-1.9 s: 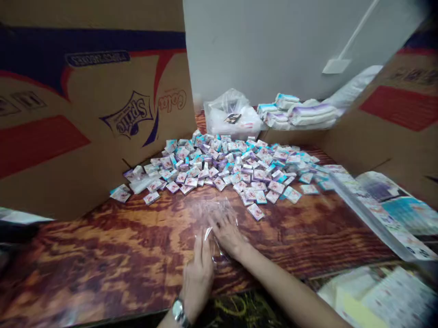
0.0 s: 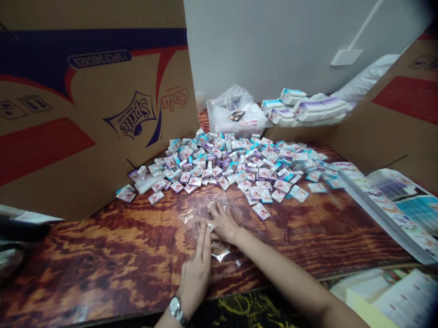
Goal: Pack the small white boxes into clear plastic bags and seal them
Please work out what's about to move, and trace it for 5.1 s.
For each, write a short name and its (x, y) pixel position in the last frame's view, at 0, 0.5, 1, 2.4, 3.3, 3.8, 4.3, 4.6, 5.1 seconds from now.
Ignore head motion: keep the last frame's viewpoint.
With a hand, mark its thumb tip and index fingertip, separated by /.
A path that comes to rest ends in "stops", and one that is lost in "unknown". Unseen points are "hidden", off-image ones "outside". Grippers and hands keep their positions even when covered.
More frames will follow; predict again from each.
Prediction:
clear plastic bag: (211, 228) (221, 229) (222, 227) (224, 230) (225, 227) (225, 240) (235, 231) (240, 233) (240, 227)
stack of small white and purple boxes: (261, 211) (261, 211) (253, 196) (253, 196) (232, 249) (234, 207) (241, 203) stops
left hand: (196, 260)/(211, 232) (196, 243)/(207, 223) (195, 248)/(208, 225) (192, 250)/(205, 226) (201, 251)/(214, 224) (230, 274)/(241, 249) (215, 258)/(237, 235) (209, 254)/(234, 234) (212, 252)/(229, 233)
right hand: (208, 233)/(199, 219) (249, 215)/(245, 209) (254, 195)/(256, 184) (257, 203)/(252, 195) (241, 261)/(228, 243) (235, 215)/(232, 202) (243, 231)/(233, 218) (267, 200)/(268, 194) (251, 182)/(238, 177)

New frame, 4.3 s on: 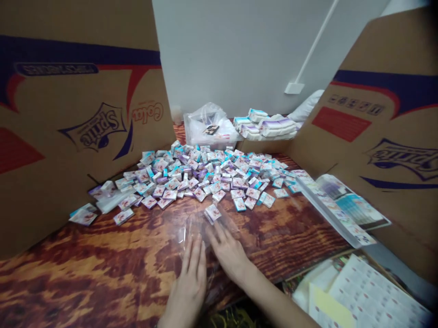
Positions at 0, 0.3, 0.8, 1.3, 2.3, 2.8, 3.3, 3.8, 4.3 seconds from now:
clear plastic bag: (209, 242) (214, 242) (214, 235) (214, 237) (212, 244) (215, 247) (213, 245) (215, 252) (207, 244)
stack of small white and blue boxes: hidden hidden hidden (212, 177) (227, 261) (207, 233) (208, 228) (209, 221) (210, 218)
left hand: (187, 275)/(209, 246) (181, 271)/(205, 245) (184, 269)/(202, 245) (184, 270)/(202, 244) (192, 278)/(205, 243) (200, 285)/(213, 254) (208, 280)/(215, 255) (180, 257)/(171, 246) (194, 246)/(188, 248)
right hand: (217, 241)/(207, 229) (240, 208)/(241, 202) (225, 191)/(214, 187) (217, 188)/(206, 178) (234, 268)/(217, 241) (216, 237)/(206, 219) (215, 241)/(205, 234) (217, 237)/(201, 229) (219, 240)/(204, 232)

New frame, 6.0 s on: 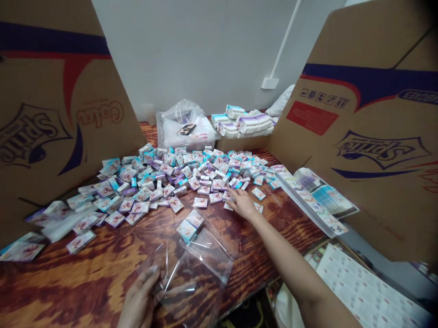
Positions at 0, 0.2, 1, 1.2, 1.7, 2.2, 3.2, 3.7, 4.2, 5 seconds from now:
clear plastic bag: (193, 269) (193, 270) (191, 286) (191, 286) (191, 286) (191, 286) (191, 286) (191, 286) (191, 286) (195, 267)
stack of small white and purple boxes: (229, 205) (230, 208) (193, 251) (191, 252) (181, 245) (186, 252) (183, 254) (201, 248) (215, 250) (232, 214)
left hand: (163, 272)/(158, 269) (162, 272)/(159, 267) (190, 265)/(191, 237) (188, 263)/(190, 236) (187, 250)/(185, 234) (193, 259)/(185, 237) (184, 260)/(181, 240) (192, 262)/(198, 229) (199, 261)/(213, 227) (173, 275)/(171, 246)
right hand: (230, 202)/(229, 192) (230, 203)/(227, 191) (197, 254)/(190, 237) (197, 251)/(190, 235) (217, 206)/(215, 195) (203, 244)/(196, 225) (201, 254)/(194, 236) (208, 248)/(202, 237) (212, 249)/(203, 229) (231, 210)/(225, 209)

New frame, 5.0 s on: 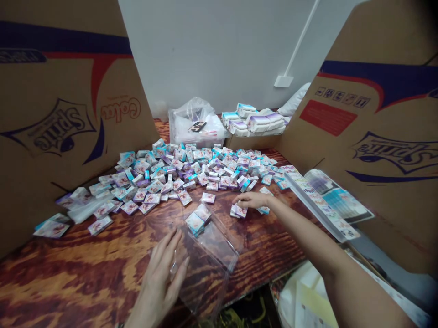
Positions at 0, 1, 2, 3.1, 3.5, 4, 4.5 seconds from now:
clear plastic bag: (204, 253) (206, 264) (201, 257) (203, 253) (205, 250) (202, 253) (203, 254)
stack of small white and purple boxes: (239, 210) (250, 234) (216, 276) (191, 249) (183, 240) (184, 238) (186, 236)
left hand: (183, 260)/(182, 233) (205, 281)/(209, 253) (202, 300)/(206, 284) (192, 295)/(197, 266) (187, 301)/(198, 268) (193, 304)/(197, 276) (159, 249)/(154, 237)
right hand: (238, 207)/(232, 205) (253, 243)/(249, 225) (221, 280)/(215, 261) unknown

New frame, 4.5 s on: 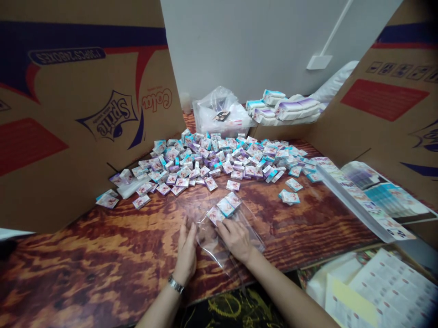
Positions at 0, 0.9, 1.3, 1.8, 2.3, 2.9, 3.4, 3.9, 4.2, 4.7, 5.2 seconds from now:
stack of small white and blue boxes: (289, 197) (289, 197) (289, 197) (289, 197) (289, 197) (287, 195) (295, 183) (260, 256) (230, 240) (214, 237) (218, 243)
left hand: (194, 224)/(188, 215) (209, 228)/(208, 228) (206, 228)/(208, 227) (204, 227)/(206, 227) (203, 229)/(207, 225) (200, 230)/(203, 225) unknown
right hand: (222, 228)/(216, 222) (221, 240)/(217, 235) (227, 232)/(224, 230) (222, 227)/(220, 216) (222, 237)/(223, 227) (286, 199)/(284, 189) (293, 187)/(296, 175) (268, 267)/(257, 244) (233, 253)/(227, 233) (223, 247)/(214, 234) (226, 250)/(217, 236)

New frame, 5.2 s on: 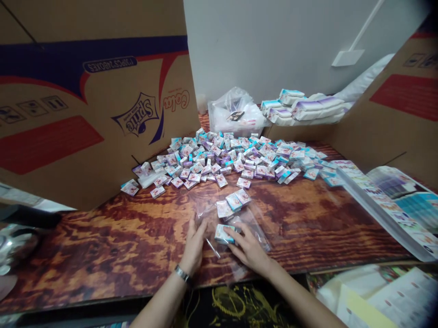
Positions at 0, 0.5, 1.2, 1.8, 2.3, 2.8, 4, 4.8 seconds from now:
stack of small white and blue boxes: (224, 234) (226, 226) (220, 223) (216, 213) stops
stack of small white and purple boxes: (244, 183) (244, 183) (244, 183) (244, 183) (242, 180) (241, 179) (219, 179) (236, 168)
left hand: (204, 218)/(195, 211) (210, 221)/(202, 213) (224, 242)/(206, 232) (223, 242)/(210, 230) (218, 246)/(214, 232) (217, 247)/(215, 234) stops
right hand: (233, 242)/(224, 228) (230, 236)/(225, 220) (232, 244)/(228, 241) (232, 245)/(223, 240) (242, 183)/(240, 178) (242, 184)/(238, 177) (219, 184)/(220, 172) (237, 177)/(232, 166)

